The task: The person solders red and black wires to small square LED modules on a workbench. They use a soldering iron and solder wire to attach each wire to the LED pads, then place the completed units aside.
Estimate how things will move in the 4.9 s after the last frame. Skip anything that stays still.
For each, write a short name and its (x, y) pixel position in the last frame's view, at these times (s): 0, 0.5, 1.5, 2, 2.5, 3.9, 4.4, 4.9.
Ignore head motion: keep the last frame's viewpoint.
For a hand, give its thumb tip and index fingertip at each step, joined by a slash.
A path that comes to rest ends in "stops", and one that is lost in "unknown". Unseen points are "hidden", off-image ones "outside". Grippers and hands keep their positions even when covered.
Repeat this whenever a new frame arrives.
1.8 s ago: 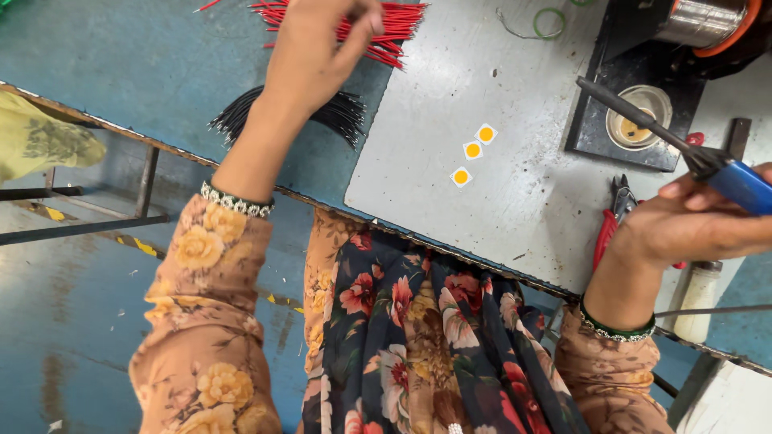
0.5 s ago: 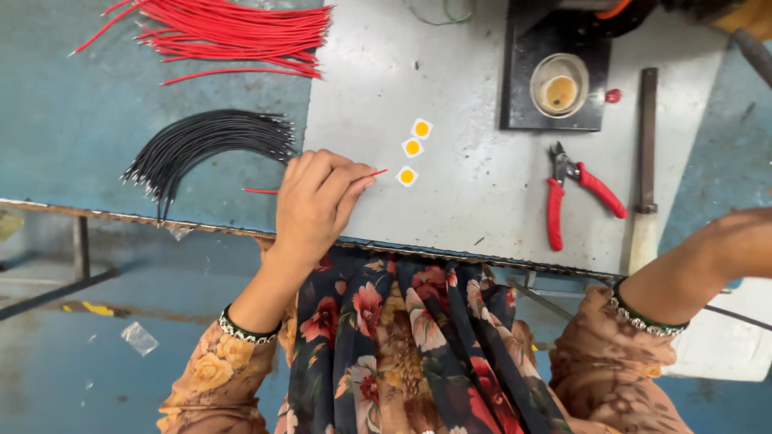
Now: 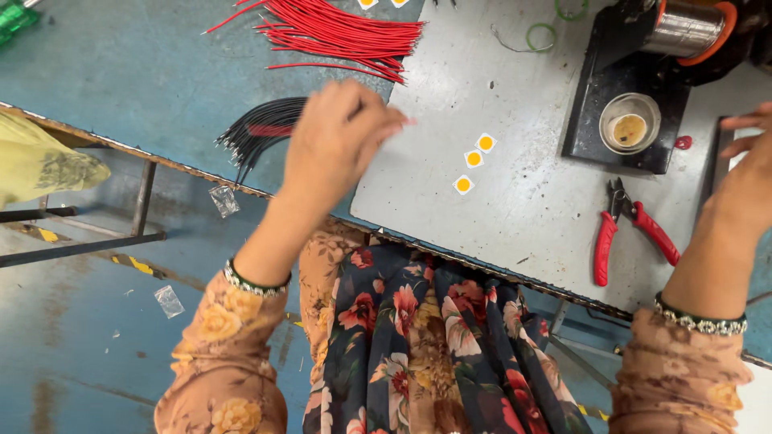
red-handled wire cutters: (624, 219) (627, 221) (620, 263) (496, 264) (493, 274) (498, 280) (497, 280) (578, 220)
red wire: (326, 128) hidden hidden (412, 226) (417, 247) (419, 257) (419, 257) (398, 230)
left hand: (397, 132)/(396, 121) (366, 97)/(363, 77) (377, 84)/(373, 74) (445, 225)/(453, 220) (449, 244)/(462, 236) (450, 258)/(466, 244) (450, 259)/(465, 245) (422, 224)/(437, 212)
right hand: outside/(752, 114) (575, 265)/(659, 220) (583, 269)/(604, 237) (470, 282)/(471, 243) (468, 290)/(470, 255) (478, 288)/(472, 256) (483, 286)/(476, 258) (549, 235)/(588, 202)

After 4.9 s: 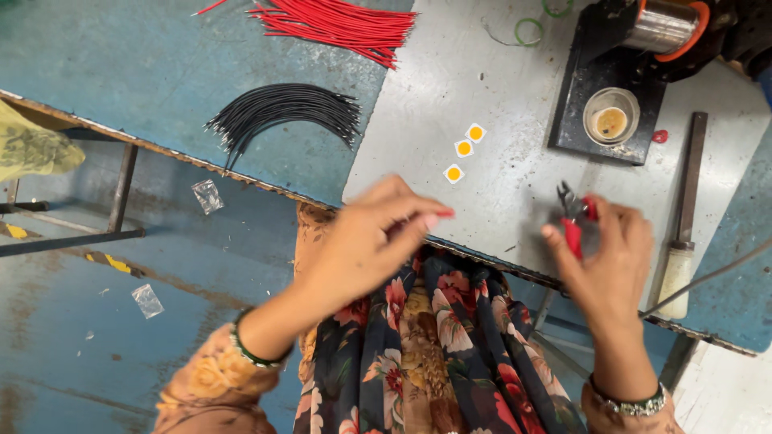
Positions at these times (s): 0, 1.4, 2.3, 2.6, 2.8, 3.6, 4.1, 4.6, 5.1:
blue soldering iron: hidden hidden (554, 233) (550, 231) (548, 233) (535, 231) (519, 227) (508, 228) (511, 226)
red-handled wire cutters: (574, 217) (615, 206) stops
red wire: (404, 223) hidden (378, 165) (376, 166) (375, 166) stops
right hand: (548, 231)/(589, 200) outside/(732, 224) (566, 250)/(572, 230) (558, 242)/(565, 226) (555, 239)/(562, 227) (522, 255)/(536, 229) (509, 251)/(529, 222) (494, 256)/(509, 223) (499, 243)/(518, 219)

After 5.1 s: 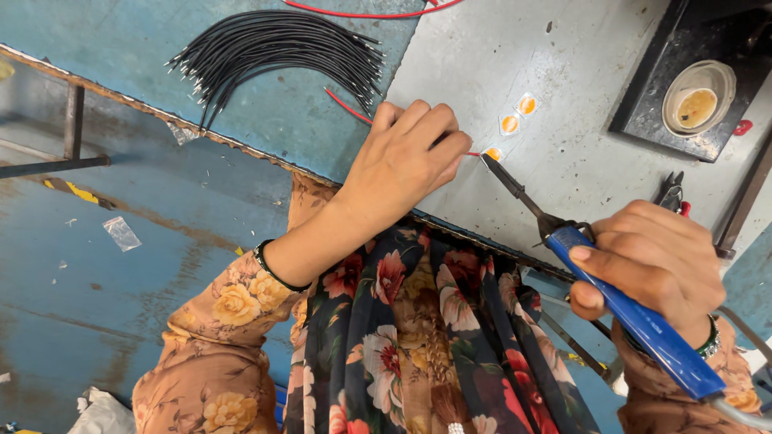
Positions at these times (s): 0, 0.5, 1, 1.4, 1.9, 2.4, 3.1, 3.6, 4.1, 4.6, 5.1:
blue soldering iron: (579, 253) (567, 253) (608, 245) (626, 243) (700, 245) (705, 243) (699, 241) (657, 218) (632, 214) (619, 216) (619, 219)
red wire: (374, 16) (374, 16) (374, 16) (374, 16) (388, 14) (390, 14) (455, 69) (442, 71) (433, 72) stops
left hand: (455, 155)/(459, 146) (455, 154)/(457, 146) (454, 151)/(456, 143) (458, 157)/(456, 147) (440, 15)/outside (426, 3)/outside (487, 95)/(490, 90) (479, 111)/(497, 99) (477, 110)/(495, 98) (475, 109)/(489, 99) (473, 107)/(487, 97)
right hand: (559, 272)/(589, 245) (547, 276)/(570, 246) (628, 281)/(633, 244) (659, 262)/(663, 240) (760, 286)/(734, 251) (764, 274)/(731, 252) (765, 286)/(730, 259) (703, 243)/(699, 215) (652, 240)/(664, 207) (621, 243)/(637, 210) (629, 234)/(636, 212)

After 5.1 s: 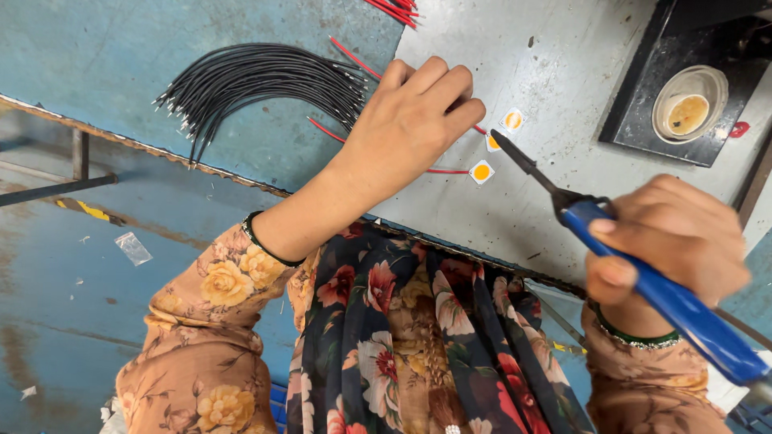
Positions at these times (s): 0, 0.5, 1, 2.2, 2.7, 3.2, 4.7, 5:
blue soldering iron: (596, 227) (587, 223) (596, 232) (714, 227) (725, 235) (666, 205) (601, 189) (582, 187)
red wire: (404, 94) (403, 94) (403, 97) (400, 125) stops
red wire: hidden hidden hidden hidden (352, 7) (412, 104) (396, 117) (394, 118)
left hand: (454, 122)/(467, 112) (454, 121)/(469, 110) (454, 121)/(467, 111) (400, 33)/(401, 10) (409, 11)/(406, 3) (484, 125)/(479, 111) (478, 124)/(474, 109) (471, 113)/(472, 106)
right hand: (603, 240)/(614, 219) (593, 244)/(612, 217) (619, 256)/(626, 232) (764, 279)/outside (758, 262)/outside (736, 234)/(726, 200) (598, 206)/(608, 188) (572, 208)/(589, 186)

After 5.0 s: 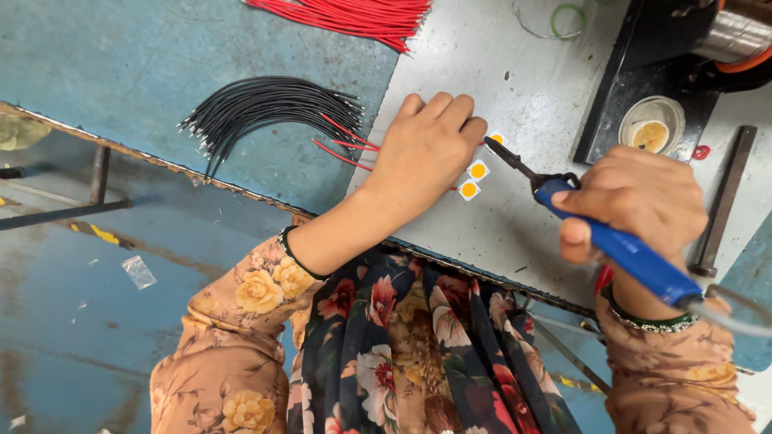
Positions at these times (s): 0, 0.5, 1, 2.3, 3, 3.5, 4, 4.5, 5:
blue soldering iron: (569, 205) (591, 196) (560, 205) (599, 205) (688, 191) (601, 211) (592, 213) (558, 210) (572, 210)
red wire: (398, 147) (400, 145) (398, 144) (398, 138) (405, 132) (403, 138) stops
right hand: (561, 223)/(575, 204) (607, 210)/(613, 189) (552, 214)/(571, 201) (620, 220)/(629, 191) (736, 218)/(720, 180) (608, 226)/(618, 202) (597, 225)/(609, 206) (553, 219)/(573, 206) (566, 211)/(588, 201)

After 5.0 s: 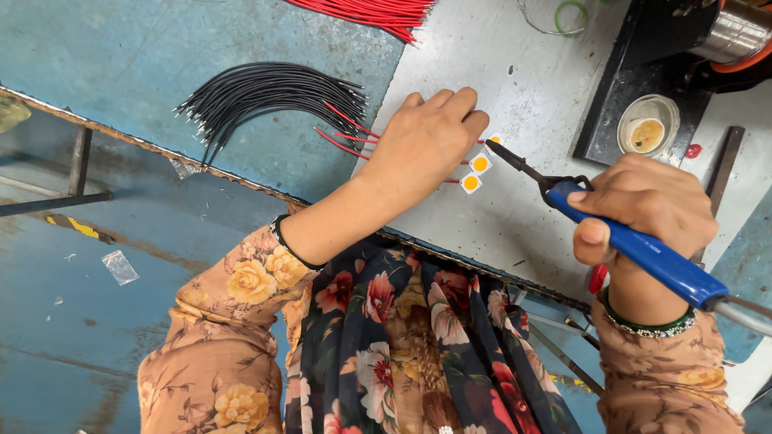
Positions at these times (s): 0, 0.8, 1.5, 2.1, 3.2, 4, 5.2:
blue soldering iron: (579, 205) (694, 207) outside outside hidden hidden hidden
red wire: (384, 165) (384, 165) (384, 165) (406, 162) hidden hidden hidden
red wire: (398, 148) (398, 148) (398, 148) (416, 141) hidden hidden hidden
red wire: (401, 140) (400, 137) (409, 135) (424, 136) hidden hidden hidden
square white and yellow LED module: (470, 182) (470, 182) (470, 182) (486, 176) hidden hidden hidden
square white and yellow LED module: (480, 164) (480, 164) (480, 164) (497, 159) hidden hidden hidden
square white and yellow LED module: (495, 143) (495, 143) (495, 143) (513, 139) hidden hidden hidden
left hand: (462, 143)/(469, 129) (459, 142)/(468, 125) (479, 144)/(475, 134) (449, 179)/(457, 148) outside outside outside
right hand: (571, 208)/(589, 200) outside/(727, 213) outside (763, 183)/outside (552, 250)/(569, 227) (540, 245)/(562, 222) (309, 31)/outside

